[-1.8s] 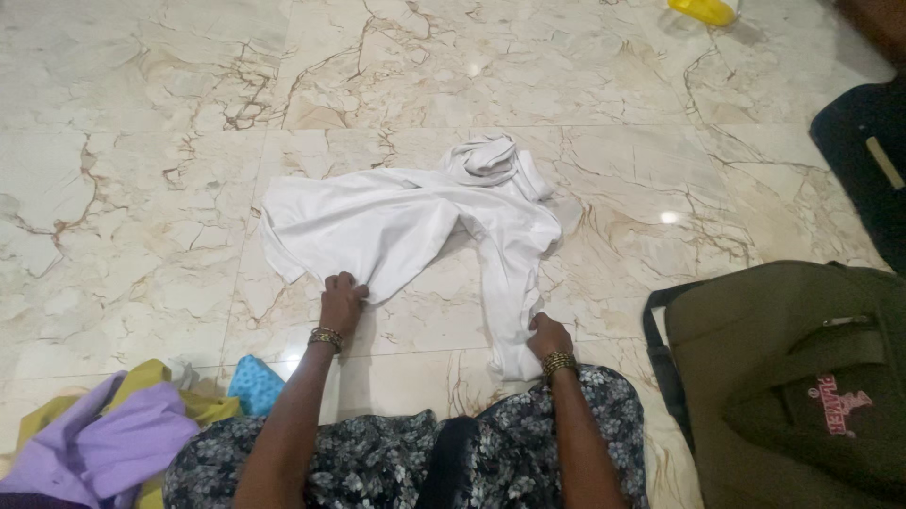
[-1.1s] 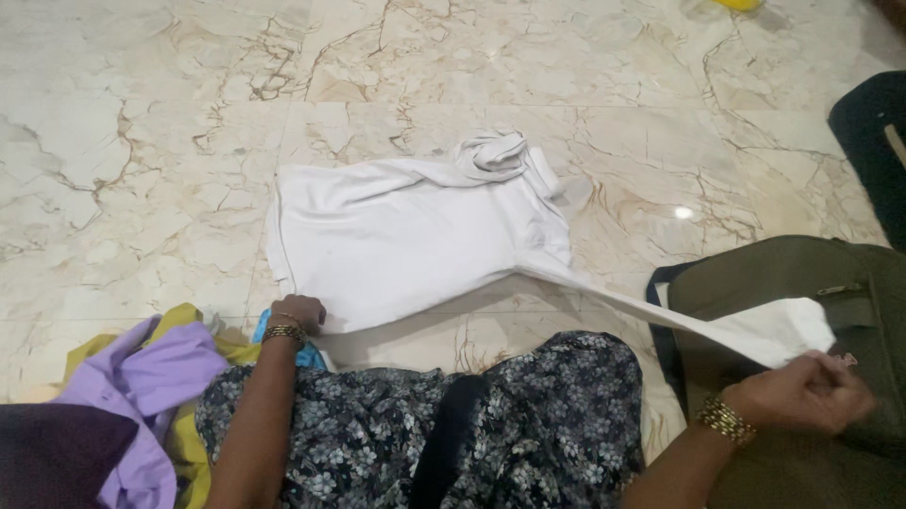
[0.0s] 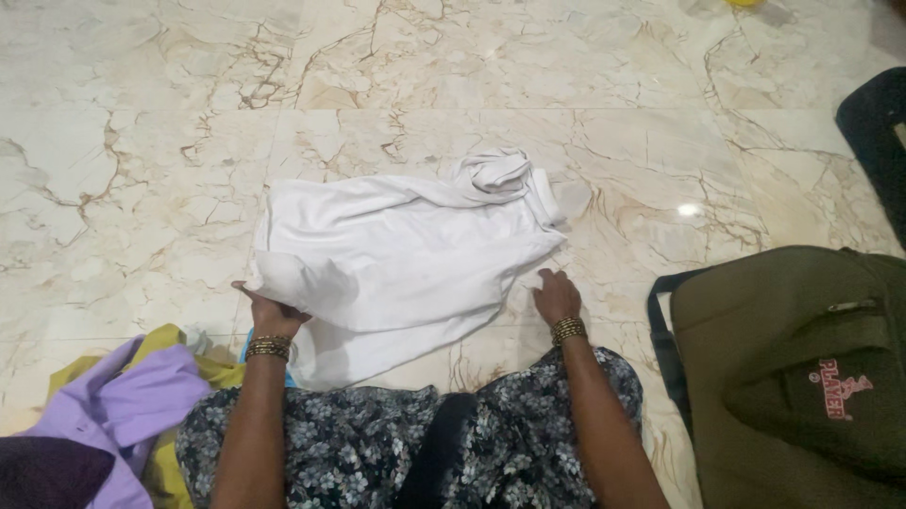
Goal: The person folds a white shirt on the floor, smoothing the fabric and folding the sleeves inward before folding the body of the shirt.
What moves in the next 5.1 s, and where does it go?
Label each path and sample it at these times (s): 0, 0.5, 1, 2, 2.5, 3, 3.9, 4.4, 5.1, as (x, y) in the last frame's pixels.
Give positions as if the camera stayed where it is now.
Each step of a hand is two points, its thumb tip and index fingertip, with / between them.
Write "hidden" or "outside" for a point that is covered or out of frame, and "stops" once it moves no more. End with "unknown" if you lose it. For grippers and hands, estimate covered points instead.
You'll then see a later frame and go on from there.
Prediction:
white long-sleeved shirt: (405, 263) (413, 262) (419, 262) (432, 263) stops
left hand: (246, 278)/(283, 267) (329, 293)/(326, 302) (326, 284)/(324, 296) (317, 292)/(309, 286) (381, 319)/(378, 313) (417, 312)/(432, 308) (423, 308)/(420, 304) (431, 318)/(424, 310) (427, 313)/(431, 308)
right hand: (534, 289)/(540, 272) (538, 248)/(544, 236) (564, 259)/(568, 251) (534, 294)/(531, 295) (494, 313)/(493, 299) (425, 340)/(438, 302) (471, 311)/(471, 289) (461, 312)/(456, 300) (446, 326)/(443, 309)

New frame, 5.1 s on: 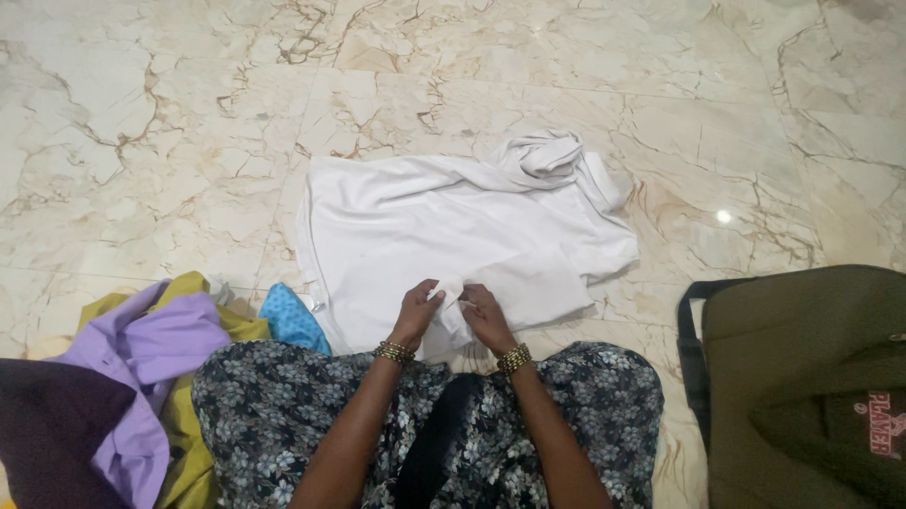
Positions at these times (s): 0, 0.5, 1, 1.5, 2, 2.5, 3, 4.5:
left hand: (445, 294)/(449, 288) (442, 288)/(432, 272) (448, 295)/(451, 291) (441, 289)/(442, 290) (444, 290)/(449, 290) (451, 298)/(455, 296) (457, 302)/(456, 298) (455, 304)/(458, 310)

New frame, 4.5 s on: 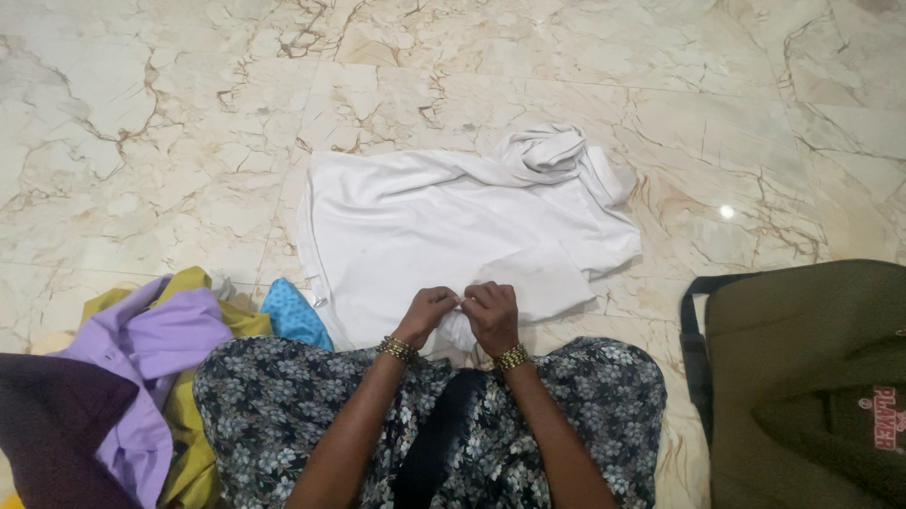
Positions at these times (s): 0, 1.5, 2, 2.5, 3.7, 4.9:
white long-sleeved shirt: (464, 236) (459, 244) (458, 242) (457, 244) (504, 254) (506, 249)
left hand: (457, 299)/(459, 306) (340, 265)/(342, 257) (412, 279)/(405, 266) (460, 328)/(449, 284) (375, 302)/(335, 302) (370, 299)/(366, 294)
right hand: (461, 303)/(466, 303) (605, 276)/(609, 271) (612, 255)/(627, 251) (567, 252)/(576, 229) (528, 347)/(539, 327) (422, 229)/(431, 218)

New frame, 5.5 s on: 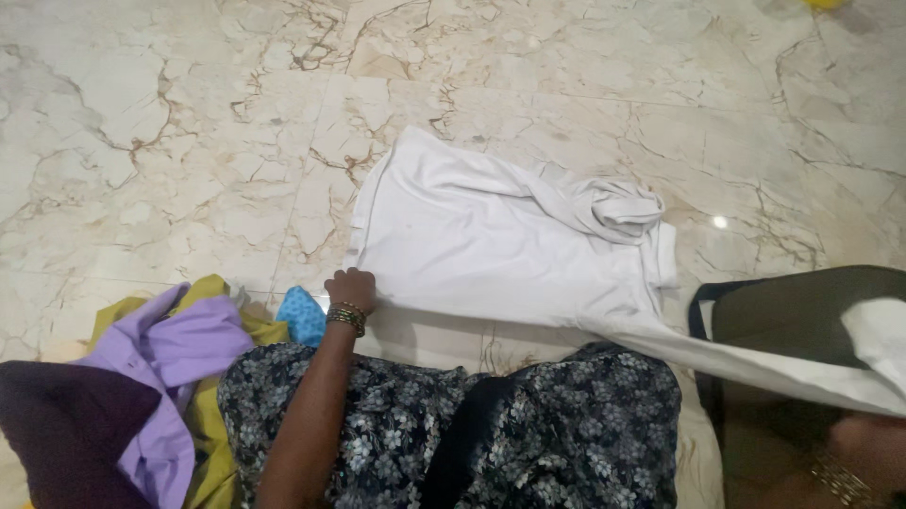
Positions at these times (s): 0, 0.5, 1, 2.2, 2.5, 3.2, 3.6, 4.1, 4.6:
white long-sleeved shirt: (507, 247) (503, 247) (495, 242) (487, 258) (487, 257) (452, 231) (455, 225) (463, 230) (471, 225)
left hand: (366, 289)/(364, 286) (354, 263)/(347, 262) (350, 267)/(334, 259) (335, 309)/(338, 288) (422, 263)/(422, 242) (379, 231)/(377, 208) (492, 277)/(501, 253) (487, 309)/(492, 279) (504, 283)/(502, 254)
right hand: (896, 332)/outside (860, 277)/(892, 271) (675, 218)/(691, 210) (636, 339)/(636, 327) (561, 272)/(561, 262) (570, 233)/(568, 226) (610, 280)/(618, 282) (620, 282)/(634, 288) (589, 298)/(599, 288)

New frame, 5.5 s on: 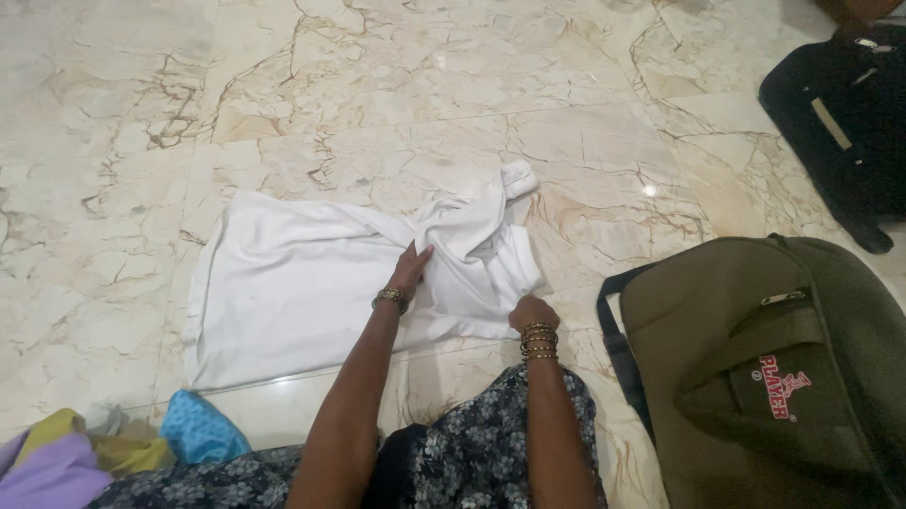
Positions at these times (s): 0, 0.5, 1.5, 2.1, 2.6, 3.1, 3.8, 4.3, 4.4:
white long-sleeved shirt: (362, 280) (371, 279) (365, 280) (368, 283) (364, 284) (369, 282) (377, 287) stops
left hand: (432, 250)/(429, 241) (415, 335)/(406, 329) (417, 321)/(406, 312) (357, 349)/(349, 340) (349, 346)/(345, 345) (295, 381)/(294, 350) (236, 394)/(239, 381) (229, 336)/(221, 339) (230, 333)/(220, 338)
right hand: (517, 315)/(524, 313) (514, 302)/(507, 296) (497, 323)/(497, 298) (504, 317)/(506, 302) (420, 315)/(413, 312) (403, 329)/(402, 324) (405, 327)/(404, 323) stops

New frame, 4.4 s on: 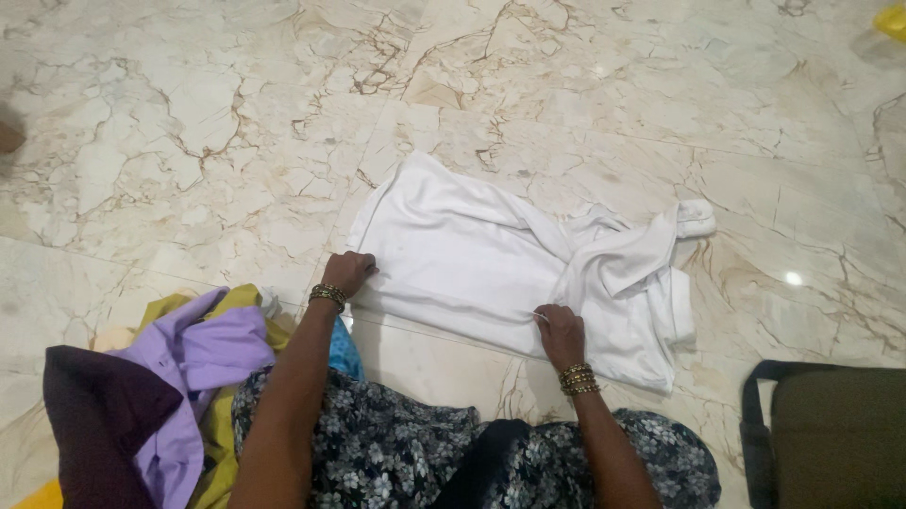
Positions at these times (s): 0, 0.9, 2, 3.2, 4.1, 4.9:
white long-sleeved shirt: (520, 277) (521, 275) (510, 265) (511, 258) (515, 263) (503, 265)
left hand: (377, 269)/(368, 270) (375, 265)/(369, 262) (430, 306)/(407, 268) (478, 332)/(475, 297) (611, 286)/(620, 264) (689, 199)/(684, 195)
right hand: (536, 317)/(538, 313) (535, 313)/(542, 311) (476, 361)/(479, 321) (557, 368)/(575, 330) (607, 326)/(612, 332) (586, 357)/(596, 334)

